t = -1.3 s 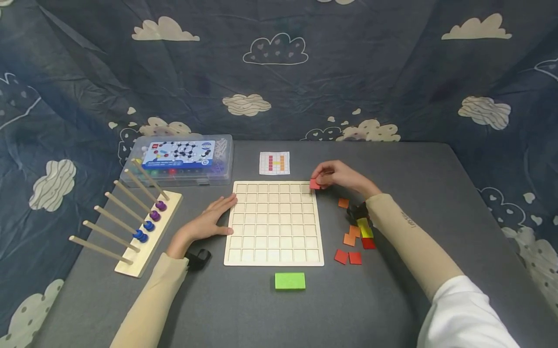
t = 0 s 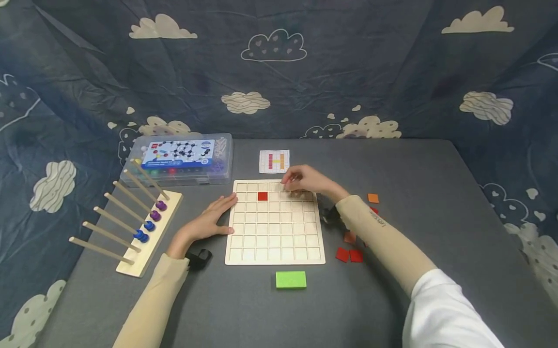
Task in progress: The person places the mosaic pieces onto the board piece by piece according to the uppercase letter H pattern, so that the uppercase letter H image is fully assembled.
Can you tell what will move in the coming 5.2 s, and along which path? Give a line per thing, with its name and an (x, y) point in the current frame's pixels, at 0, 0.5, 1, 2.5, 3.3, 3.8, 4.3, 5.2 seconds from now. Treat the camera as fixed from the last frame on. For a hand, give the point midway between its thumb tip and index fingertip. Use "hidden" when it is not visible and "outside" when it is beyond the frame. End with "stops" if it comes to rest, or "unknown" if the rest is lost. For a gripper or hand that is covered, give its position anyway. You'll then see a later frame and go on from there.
red square tile: (375, 211) (375, 211) (375, 211) (325, 204) (263, 205) stops
right hand: (293, 186) (364, 191) (381, 203) (332, 199) (274, 201) (272, 202) (283, 198) (371, 228)

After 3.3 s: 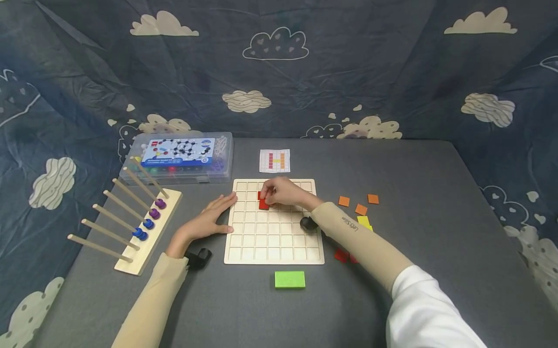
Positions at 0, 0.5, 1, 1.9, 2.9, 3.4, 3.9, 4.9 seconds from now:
red square tile: (354, 259) (354, 259) (354, 259) (354, 259) (356, 257) (347, 242) (300, 220) (262, 217)
right hand: (274, 201) (272, 201) (283, 197) (371, 229) (365, 256) (353, 239) (308, 217) (274, 212)

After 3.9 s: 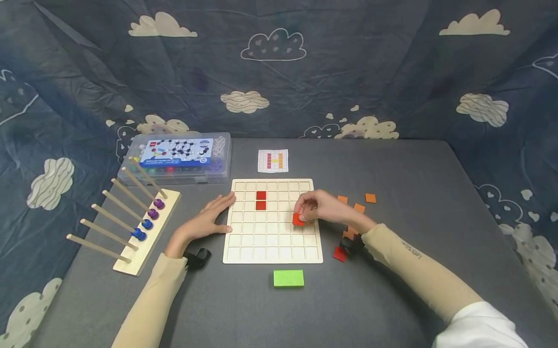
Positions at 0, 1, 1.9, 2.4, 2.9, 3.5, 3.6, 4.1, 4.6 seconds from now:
red square tile: (298, 219) (261, 216) stops
red square tile: (340, 254) (340, 254) (340, 254) (340, 254) (340, 254) (338, 249) (335, 248) (299, 230) (262, 226)
right hand: (306, 217) (272, 211) (338, 213) (359, 228) (349, 250) (345, 248) (342, 245) (308, 225) (273, 222)

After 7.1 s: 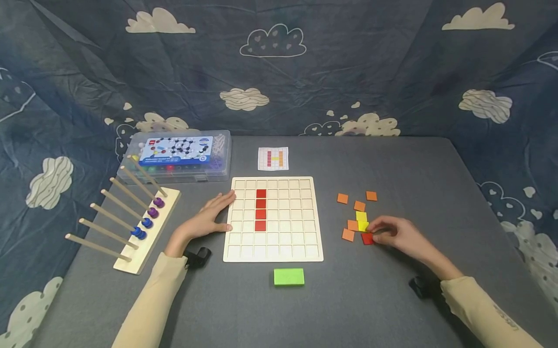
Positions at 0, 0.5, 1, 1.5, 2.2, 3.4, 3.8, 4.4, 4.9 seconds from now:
red square tile: (368, 239) (370, 242) (363, 240) (309, 231) (260, 238) stops
yellow square tile: (364, 226) (364, 226) (364, 226) (364, 226) (364, 226) (364, 226) (364, 226) (365, 230) (349, 221)
right hand: (376, 234) (377, 242) (367, 236) (316, 227) (270, 231) (369, 212) (375, 218) (373, 229) (357, 218)

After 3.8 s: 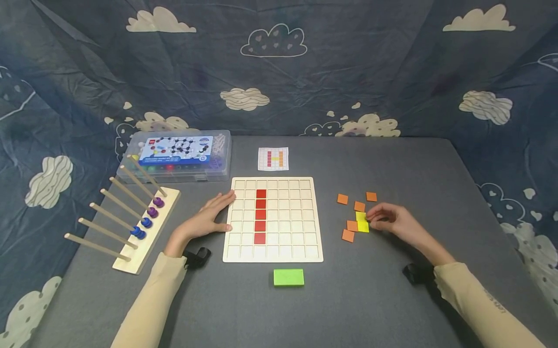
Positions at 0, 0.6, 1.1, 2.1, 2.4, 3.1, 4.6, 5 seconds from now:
yellow square tile: (363, 226) (365, 231) (349, 221) (273, 214) stops
right hand: (375, 219) (372, 230) (357, 218) (282, 211) (282, 211) (342, 201) (371, 218) (363, 209)

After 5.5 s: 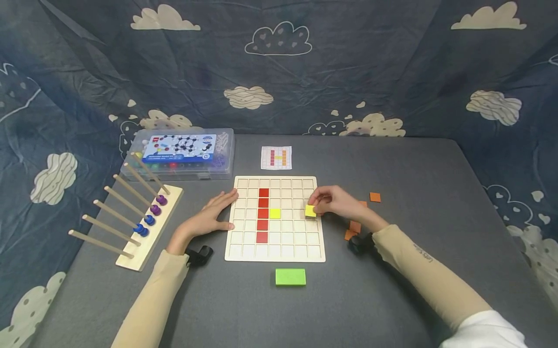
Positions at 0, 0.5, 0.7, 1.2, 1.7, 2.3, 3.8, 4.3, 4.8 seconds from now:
yellow square tile: (310, 211) (287, 214) stops
orange square tile: (375, 197) (375, 197) (375, 197) (375, 197) (375, 197) (375, 197) (307, 189) (297, 193) (297, 193)
right hand: (319, 207) (298, 209) (297, 210) (311, 203) (371, 188) (386, 191) (315, 184) (305, 189) (323, 185)

